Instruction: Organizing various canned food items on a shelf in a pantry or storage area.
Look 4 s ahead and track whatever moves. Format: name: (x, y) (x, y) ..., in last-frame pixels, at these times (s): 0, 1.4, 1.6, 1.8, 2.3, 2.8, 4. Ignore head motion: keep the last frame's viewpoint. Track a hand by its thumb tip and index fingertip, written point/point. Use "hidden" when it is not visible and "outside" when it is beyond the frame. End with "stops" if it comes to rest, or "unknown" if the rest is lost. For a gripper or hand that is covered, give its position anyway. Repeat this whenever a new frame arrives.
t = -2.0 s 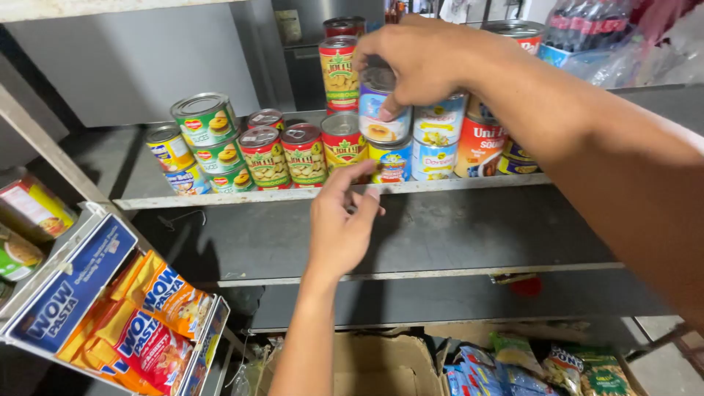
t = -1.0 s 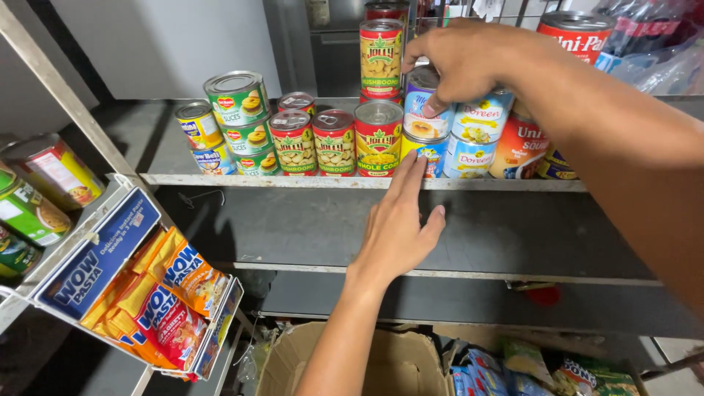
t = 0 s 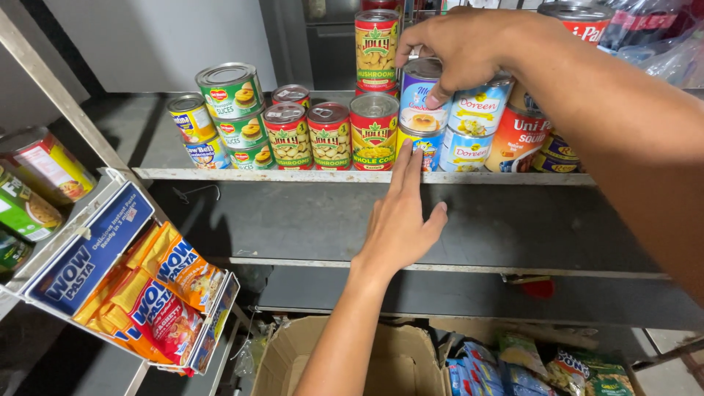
left hand: (442, 209)/(413, 150) outside outside unknown
right hand: (439, 109)/(401, 60) outside outside unknown

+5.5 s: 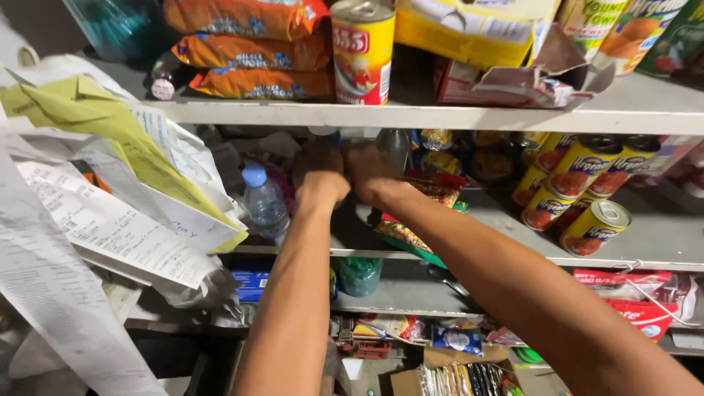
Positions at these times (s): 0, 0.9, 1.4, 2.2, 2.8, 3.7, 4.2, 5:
Master Chef condensed milk can: hidden (354, 217) (663, 314) outside outside outside hidden outside
Doreen milk can: hidden (398, 199) outside outside outside hidden hidden hidden
left hand: (337, 177)/(330, 157) (386, 234)/(339, 201) (691, 333)/(622, 243) outside outside unknown
right hand: (355, 168)/(351, 156) (392, 235)/(409, 178) outside/(689, 277) outside outside unknown

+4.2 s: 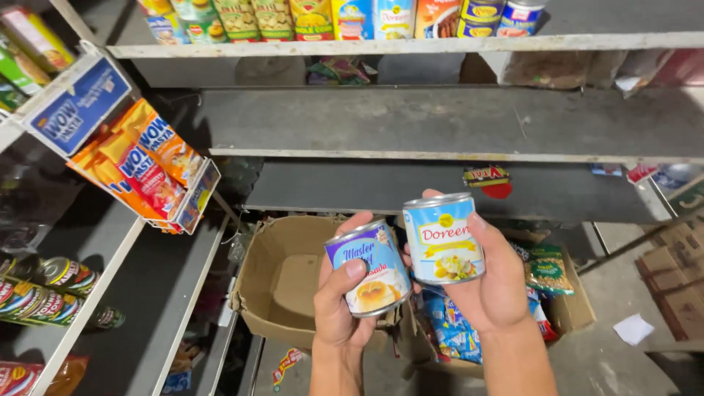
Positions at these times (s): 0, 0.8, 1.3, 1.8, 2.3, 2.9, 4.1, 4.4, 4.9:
Master Chef condensed milk can: (368, 270) (345, 203) (316, 128) (322, 62) outside outside outside outside outside
Doreen milk can: (444, 239) (409, 179) (372, 118) (378, 57) outside outside outside outside outside
left hand: (358, 264)/(370, 217) (302, 191)/(342, 160) (309, 118)/(329, 104) (324, 53)/(333, 34) outside outside outside outside outside
right hand: (476, 215)/(426, 196) (434, 157)/(395, 150) (383, 100)/(366, 92) (363, 52)/(374, 34) outside outside outside outside outside

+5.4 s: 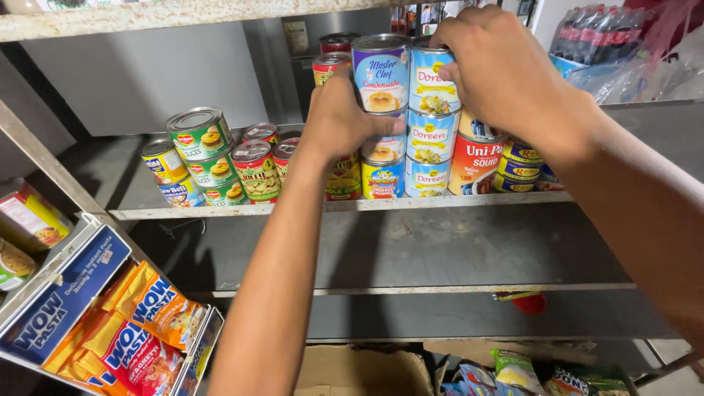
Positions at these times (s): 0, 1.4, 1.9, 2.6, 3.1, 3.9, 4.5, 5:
Doreen milk can: (435, 78) (431, 61) (427, 61) (428, 56) (431, 53) (426, 56) (427, 66) (425, 78)
Doreen milk can: (431, 136) (429, 122) (425, 116) (427, 105) hidden hidden hidden hidden
left hand: (406, 129)/(378, 83) (434, 160)/(432, 111) (436, 140)/(439, 115) (442, 119)/(443, 107) (449, 112)/(450, 97) (461, 105)/(466, 79) (457, 107)/(452, 107) (462, 113)/(452, 111)
right hand: (447, 69)/(444, 50) (451, 52)/(452, 51) (448, 50)/(444, 45) (457, 53)/(450, 43) (455, 47)/(452, 37) (450, 49)/(447, 30) (437, 52)/(436, 39) (437, 63)/(433, 47)

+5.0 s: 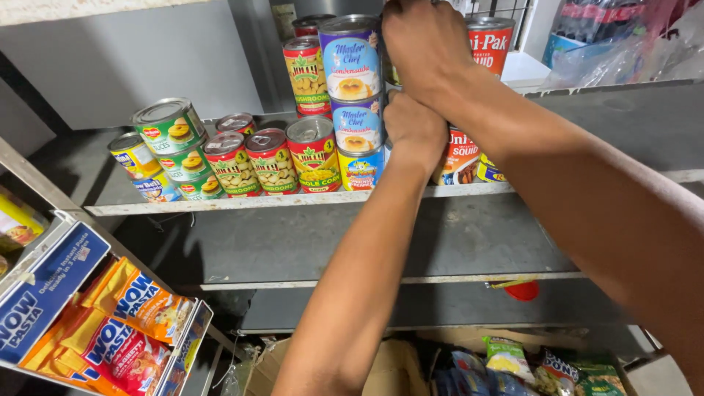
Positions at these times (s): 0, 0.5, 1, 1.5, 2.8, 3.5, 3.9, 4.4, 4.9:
Doreen milk can: (393, 61) (393, 73) (399, 99) (403, 93) stops
red Uni-Pak squid can: (485, 55) (485, 55) (485, 55) (485, 55) (468, 73) (552, 61) (607, 97) (600, 111) (600, 111)
left hand: (434, 98)/(425, 96) (400, 191)/(403, 174) (386, 210)/(391, 182) (395, 213)/(395, 184) (430, 153)/(424, 134) (423, 159)/(418, 146) (425, 163)/(422, 149) (415, 162)/(414, 146) (408, 168)/(409, 142)
right hand: (403, 45)/(398, 27) (410, 52)/(400, 40) (413, 79)/(406, 70) (420, 78)/(411, 68) (453, 101)/(480, 50) (536, 87)/(568, 36) (581, 117)/(617, 79) (546, 114)/(597, 40) (394, 105)/(412, 48)

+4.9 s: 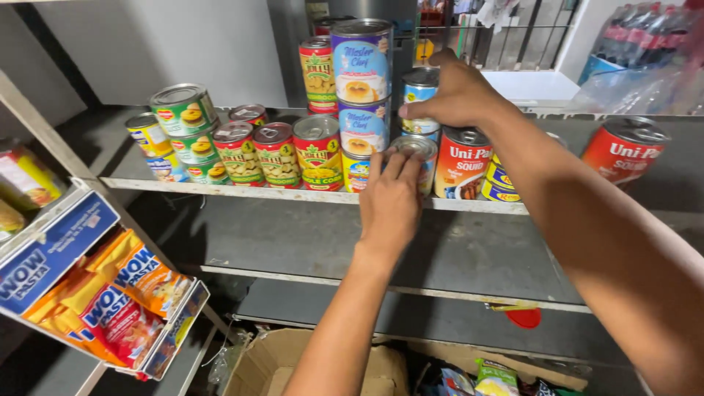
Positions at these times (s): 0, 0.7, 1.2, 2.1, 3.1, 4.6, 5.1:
Doreen milk can: (420, 100) (420, 104) (417, 121) (420, 88) (411, 97) (419, 93) (419, 93)
red Uni-Pak squid can: (621, 152) (621, 152) (621, 152) (621, 152) (621, 152) (621, 147) (632, 77)
left hand: (413, 180)/(417, 154) (414, 179)/(421, 154) (419, 169)/(398, 155) (427, 174)/(390, 152) (426, 178)/(400, 150) (551, 199)/(547, 170) (472, 196)/(465, 178)
right hand: (408, 115)/(434, 59) (418, 117)/(426, 67) (414, 135)/(422, 80) (414, 103)/(432, 53) (406, 114)/(416, 68) (600, 158)/(633, 114) (580, 112)/(662, 49)

